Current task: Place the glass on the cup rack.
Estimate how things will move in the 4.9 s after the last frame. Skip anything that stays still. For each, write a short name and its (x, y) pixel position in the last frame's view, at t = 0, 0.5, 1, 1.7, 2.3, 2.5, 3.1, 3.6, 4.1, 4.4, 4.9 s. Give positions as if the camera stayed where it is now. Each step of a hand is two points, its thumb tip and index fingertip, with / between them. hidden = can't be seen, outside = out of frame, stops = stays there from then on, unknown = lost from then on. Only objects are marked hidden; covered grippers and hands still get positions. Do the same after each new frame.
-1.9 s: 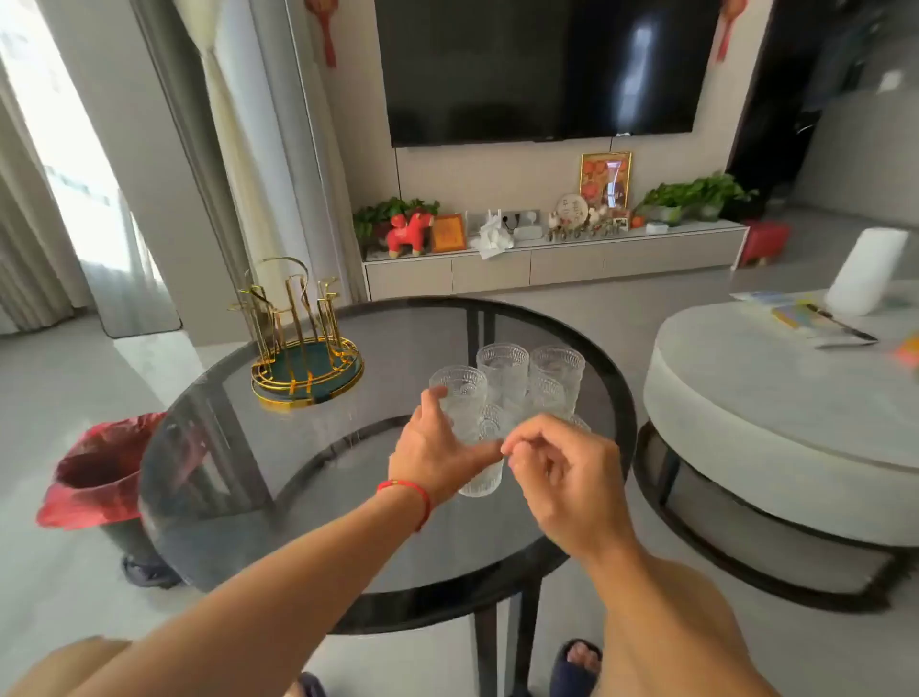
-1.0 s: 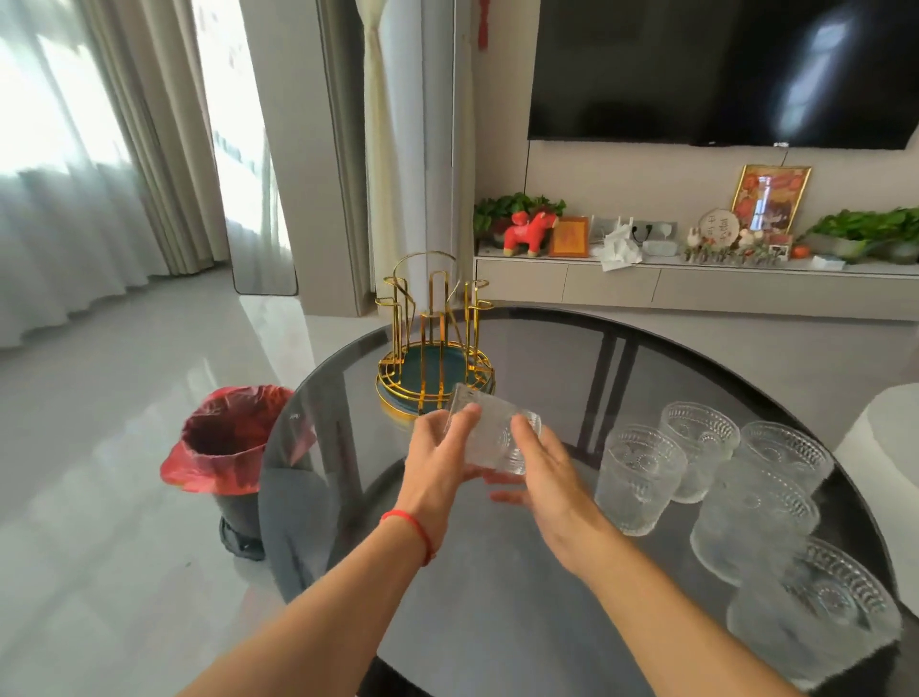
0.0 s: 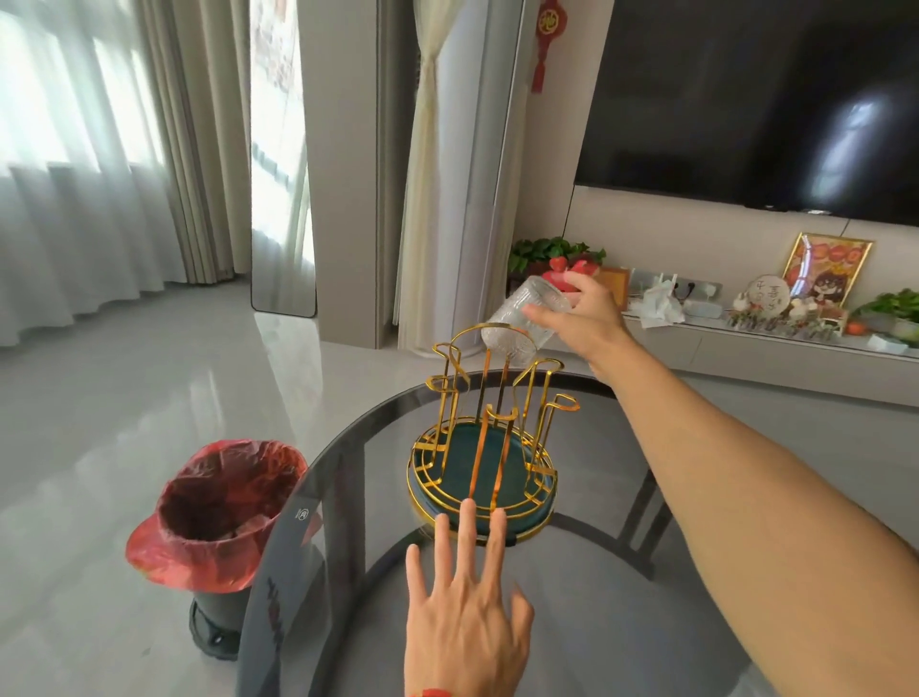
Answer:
clear patterned glass: (524, 319) (497, 368) (497, 377) stops
clear patterned glass: hidden hidden hidden outside outside outside (631, 546) (579, 280) (452, 313) (442, 366) (438, 378)
left hand: (536, 591)/(513, 505) (526, 643)/(496, 557) (523, 576)/(491, 493) outside outside outside (543, 573)/(512, 528) (521, 589)/(491, 502) stops
right hand: (521, 310)/(562, 273) (499, 384)/(487, 341) (594, 396)/(584, 361) outside outside outside (689, 547)/(695, 519) (603, 257)/(632, 231) (446, 280)/(465, 259) (428, 335)/(443, 311) (432, 353)/(452, 336)

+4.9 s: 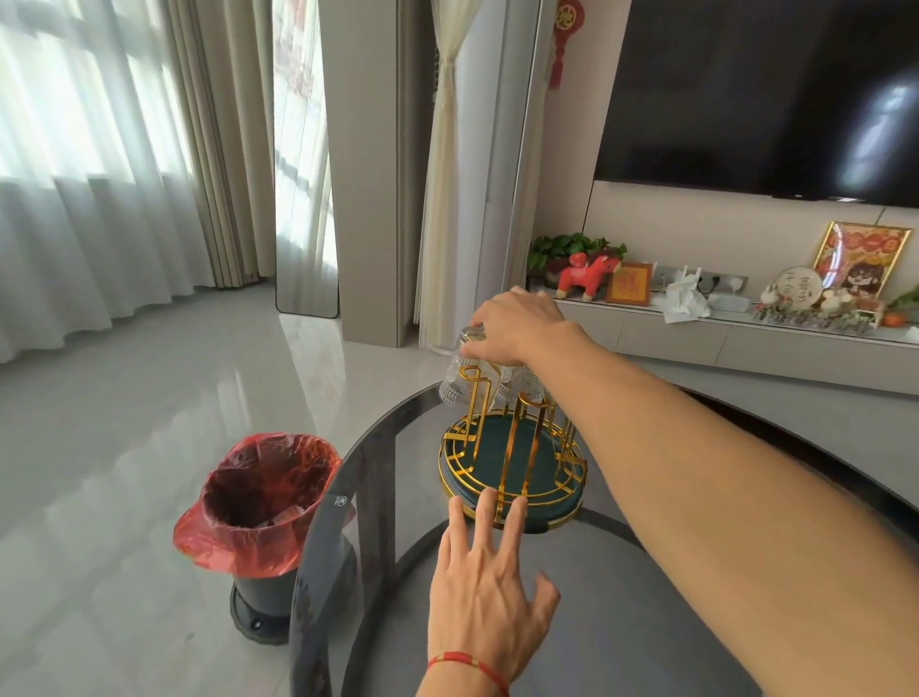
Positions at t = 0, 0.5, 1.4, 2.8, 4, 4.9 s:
clear patterned glass: outside outside outside (684, 421) (578, 386) (582, 386)
left hand: (553, 568)/(521, 484) (548, 570)/(515, 490) outside/(818, 605) (582, 568)/(549, 492) (569, 563)/(546, 492) outside
right hand: (463, 345)/(481, 329) (556, 377)/(543, 346) outside (721, 402)/(734, 408) (598, 370)/(594, 344) outside

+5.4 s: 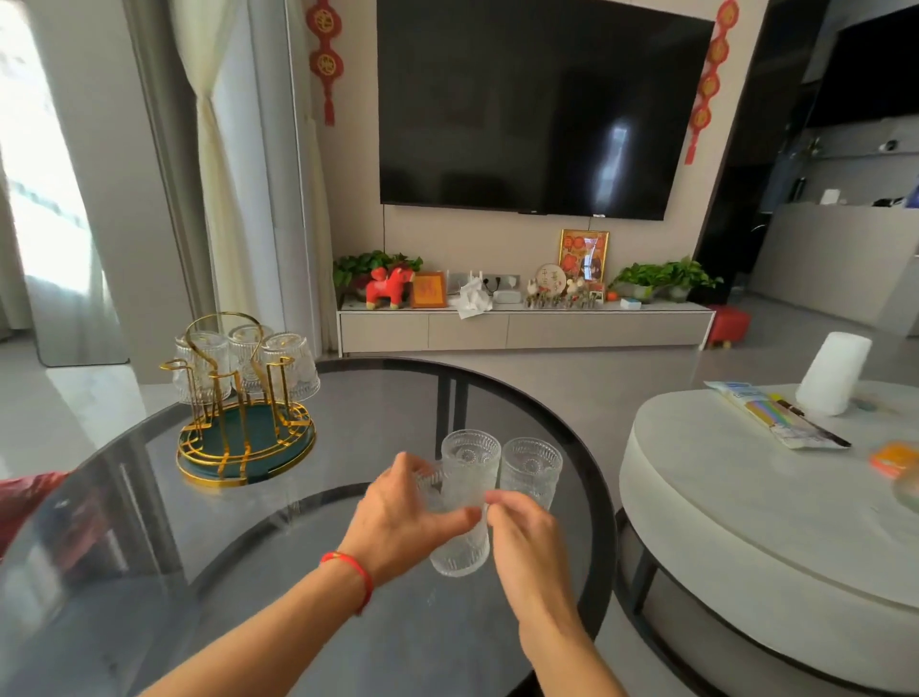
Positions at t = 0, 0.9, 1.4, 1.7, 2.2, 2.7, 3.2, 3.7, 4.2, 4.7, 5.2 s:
clear patterned glass: (454, 519) (256, 349) (182, 347) (178, 380) (182, 392) stops
clear patterned glass: (470, 461) (470, 461) (470, 461) (470, 461) (470, 461) (470, 461) (470, 471) (392, 483) (348, 461) (304, 354) (278, 392)
left hand: (482, 510)/(435, 475) (257, 492)/(235, 450) (254, 496)/(225, 441) (251, 498)/(231, 443) (255, 503)/(231, 453) (373, 529)/(373, 466) (500, 471)/(456, 414) (381, 448)/(364, 456) (275, 499)/(254, 453) (276, 490)/(246, 445) (274, 491)/(246, 446)
right hand: (493, 510)/(479, 491) (250, 330)/(303, 305) (165, 324)/(228, 302) (159, 361)/(210, 358) (181, 372)/(210, 346) (454, 494)/(443, 477) (524, 468)/(527, 450) (423, 466)/(419, 465) (364, 445)/(381, 432) (303, 324)/(335, 312) (257, 372)/(277, 350)

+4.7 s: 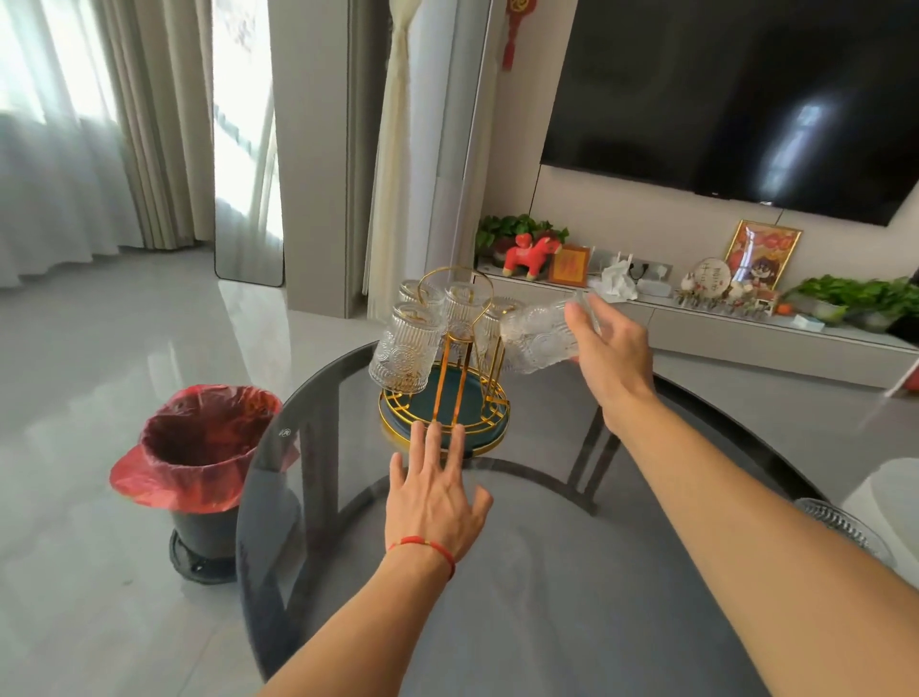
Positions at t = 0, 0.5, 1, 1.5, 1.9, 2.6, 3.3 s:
clear patterned glass: (550, 333) (503, 368) stops
clear patterned glass: (844, 532) (844, 532) (844, 532) (844, 532) (767, 539) (559, 442) (462, 339)
left hand: (488, 476)/(457, 417) (485, 476)/(456, 418) (483, 481)/(459, 423) (656, 568)/(663, 503) (700, 576)/(665, 497) (476, 416)/(492, 423) (476, 478)/(448, 426)
right hand: (569, 299)/(589, 288) (491, 342)/(505, 319) (577, 424)/(579, 390) (802, 564)/(910, 543) (729, 560)/(772, 514) (589, 432)/(578, 425) (446, 308)/(488, 278)

